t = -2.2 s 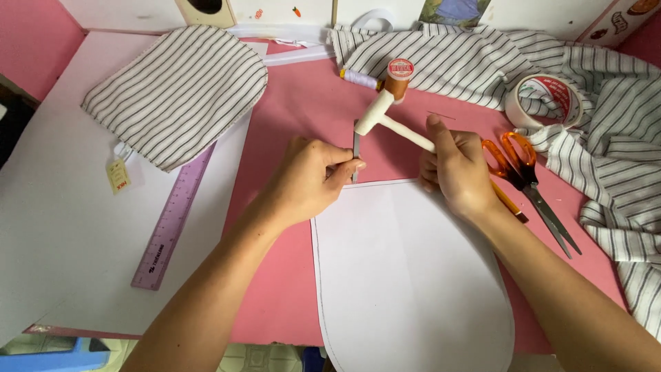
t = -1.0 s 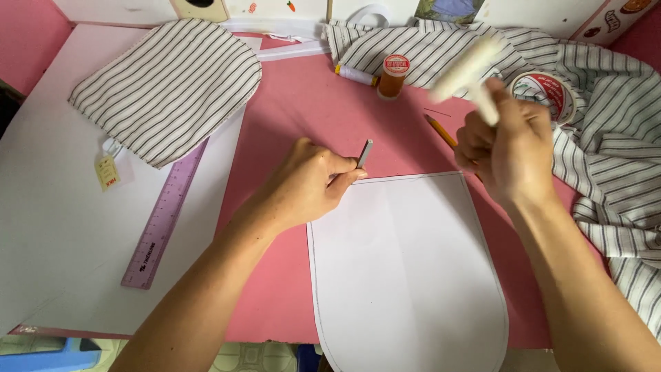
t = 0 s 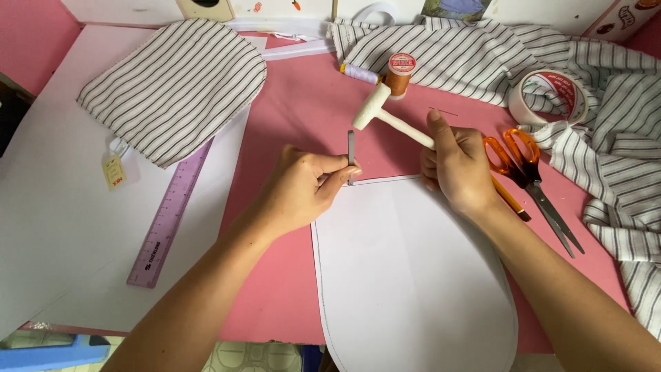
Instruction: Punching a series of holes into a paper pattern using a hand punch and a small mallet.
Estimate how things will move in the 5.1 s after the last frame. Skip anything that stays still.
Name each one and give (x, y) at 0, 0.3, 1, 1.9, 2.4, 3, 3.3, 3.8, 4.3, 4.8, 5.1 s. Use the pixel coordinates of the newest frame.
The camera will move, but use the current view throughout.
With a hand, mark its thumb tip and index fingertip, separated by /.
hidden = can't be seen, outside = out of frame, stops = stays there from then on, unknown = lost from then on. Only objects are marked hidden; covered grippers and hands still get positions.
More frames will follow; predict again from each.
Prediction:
small white mallet: (396, 123) (396, 118) (396, 117) (411, 127) (398, 118) (400, 118) (400, 117) (401, 116) (448, 90) (397, 117) (401, 114)
metal hand punch: (351, 157) (357, 156) (360, 152) (364, 161) (351, 151) (347, 149) (354, 155) (355, 154) (358, 158) (347, 147) (348, 152)
left hand: (351, 166)/(351, 183) (354, 167)/(350, 184) (355, 165)/(349, 181) (365, 175)/(338, 191) (349, 164)/(346, 185) (346, 163)/(355, 171) (349, 167)/(354, 179) (350, 168)/(343, 186) (359, 173)/(336, 190) (346, 163)/(354, 172) (346, 167)/(346, 181)
right hand: (431, 109)/(441, 163) (432, 107)/(441, 162) (432, 106)/(437, 161) (460, 92)/(475, 163) (430, 103)/(444, 158) (432, 105)/(443, 160) (432, 105)/(443, 161) (433, 106)/(441, 159) (471, 86)/(482, 121) (432, 106)/(442, 161) (434, 106)/(443, 159)

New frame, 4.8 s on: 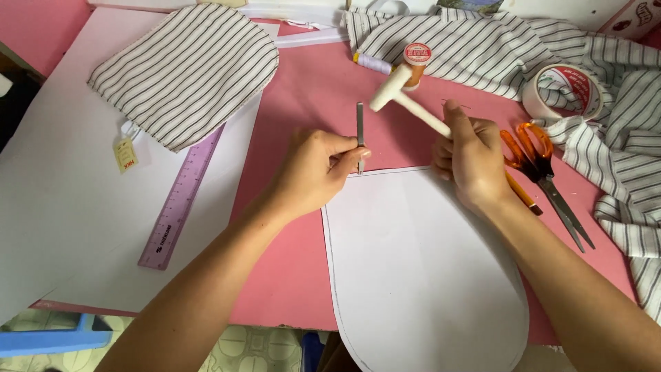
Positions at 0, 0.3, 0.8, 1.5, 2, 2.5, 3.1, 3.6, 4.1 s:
small white mallet: (412, 106) (416, 104) (413, 104) (511, 56) (465, 88) (411, 112) (412, 115) (419, 105) (426, 98)
metal hand punch: (360, 136) (362, 141) (366, 145) (368, 147) (366, 146) (352, 135) (363, 145) stops
left hand: (359, 152)/(367, 161) (359, 155)/(359, 170) (359, 156)/(355, 174) (368, 160)/(350, 177) (365, 159)/(347, 175) (355, 152)/(363, 148) (356, 159)/(359, 171) (356, 159)/(359, 167) (364, 162)/(329, 178)
right hand: (448, 96)/(456, 151) (450, 96)/(457, 150) (449, 96)/(452, 150) (526, 60)/(526, 123) (483, 86)/(484, 139) (445, 99)/(451, 153) (442, 101)/(453, 155) (446, 96)/(456, 153) (489, 66)/(480, 138)

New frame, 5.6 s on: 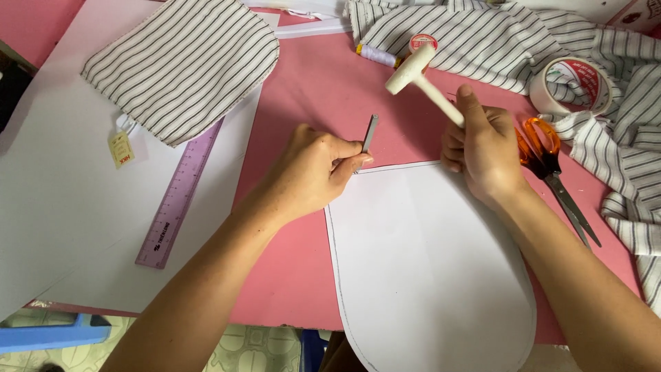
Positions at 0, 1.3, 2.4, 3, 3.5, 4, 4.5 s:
small white mallet: (430, 90) (416, 106) (429, 101) (401, 115) (398, 117) (408, 110) (415, 100)
metal hand punch: (367, 143) (363, 140) (365, 151) (338, 128) (338, 127) (356, 139) (359, 140)
left hand: (357, 159)/(359, 166) (356, 155)/(361, 163) (357, 163)/(350, 180) (347, 144)/(355, 140) (344, 141)/(350, 148) (354, 151)/(352, 168) (354, 154)/(351, 166)
right hand: (462, 80)/(468, 143) (454, 92)/(461, 149) (469, 87)/(465, 147) (446, 96)/(448, 153) (444, 96)/(444, 155) (447, 96)/(451, 154) (451, 90)/(452, 150)

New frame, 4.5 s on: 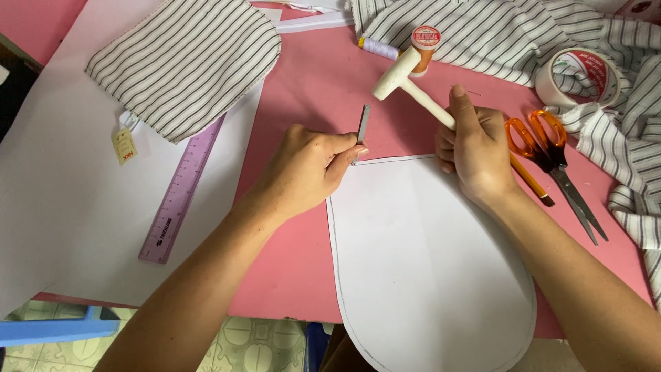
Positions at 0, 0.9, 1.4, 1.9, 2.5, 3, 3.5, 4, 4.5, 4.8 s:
small white mallet: (417, 93) (408, 94) (386, 90) (391, 81) (401, 74) (409, 92) (397, 92) stops
metal hand punch: (360, 134) (356, 138) (338, 114) (355, 130) (361, 135) (358, 136) (339, 121) (348, 129) (353, 133) (354, 135)
left hand: (355, 149)/(353, 161) (356, 150)/(354, 159) (348, 127)/(351, 145) (350, 144)/(349, 161) (353, 151)/(357, 155) (358, 152)/(340, 167) (342, 139)/(351, 137) (343, 145)/(352, 153) (349, 144)/(339, 165) (345, 149)/(344, 164)
right hand: (454, 83)/(455, 144) (476, 42)/(494, 117) (423, 83)/(425, 140) (425, 82)/(427, 138) (434, 71)/(437, 132) (475, 57)/(470, 129) (426, 79)/(440, 136) (426, 83)/(437, 138) stops

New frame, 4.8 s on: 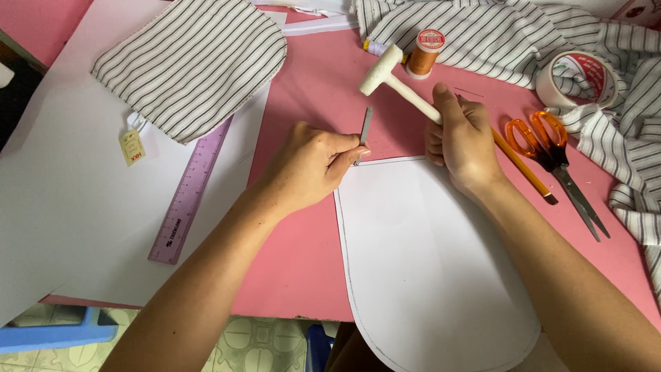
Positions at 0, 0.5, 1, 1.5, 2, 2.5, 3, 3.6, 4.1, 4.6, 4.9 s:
small white mallet: (403, 90) (492, 61) (447, 68) (400, 96) (404, 90) (411, 95) (466, 58) (401, 97) (442, 66) (414, 99) (404, 103)
metal hand punch: (364, 135) (365, 139) (361, 135) (354, 130) (361, 134) (362, 136) (361, 137) (358, 135) (357, 137) (361, 139) (353, 127)
right hand: (435, 81)/(443, 137) (513, 44)/(515, 117) (460, 70)/(465, 129) (431, 82)/(449, 141) (434, 81)/(444, 139) (470, 61)/(481, 128) (484, 56)/(485, 123) (430, 86)/(442, 143) (454, 69)/(467, 128) (469, 64)/(480, 127) (431, 85)/(450, 139)

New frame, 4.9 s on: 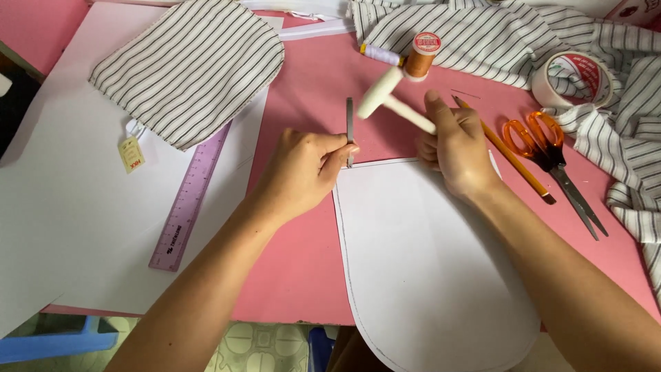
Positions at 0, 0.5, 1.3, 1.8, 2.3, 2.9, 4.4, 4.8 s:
small white mallet: (401, 109) (404, 105) (403, 100) (409, 106) (385, 117) (403, 97) (404, 107) (400, 104)
metal hand punch: (350, 132) (331, 124) (353, 141) (356, 144) (332, 126) (346, 139) (350, 145) (327, 121)
left hand: (349, 148)/(349, 164) (338, 144)/(343, 141) (352, 154)/(350, 167) (351, 158)/(350, 170) (339, 141)/(348, 143) (339, 153)/(341, 166) (352, 158)/(328, 176) (333, 140)/(343, 140)
right hand: (427, 90)/(447, 143) (427, 88)/(443, 146) (432, 87)/(443, 144) (462, 74)/(472, 139) (419, 95)/(432, 153) (434, 88)/(437, 147) (460, 76)/(471, 136) (426, 91)/(437, 149)

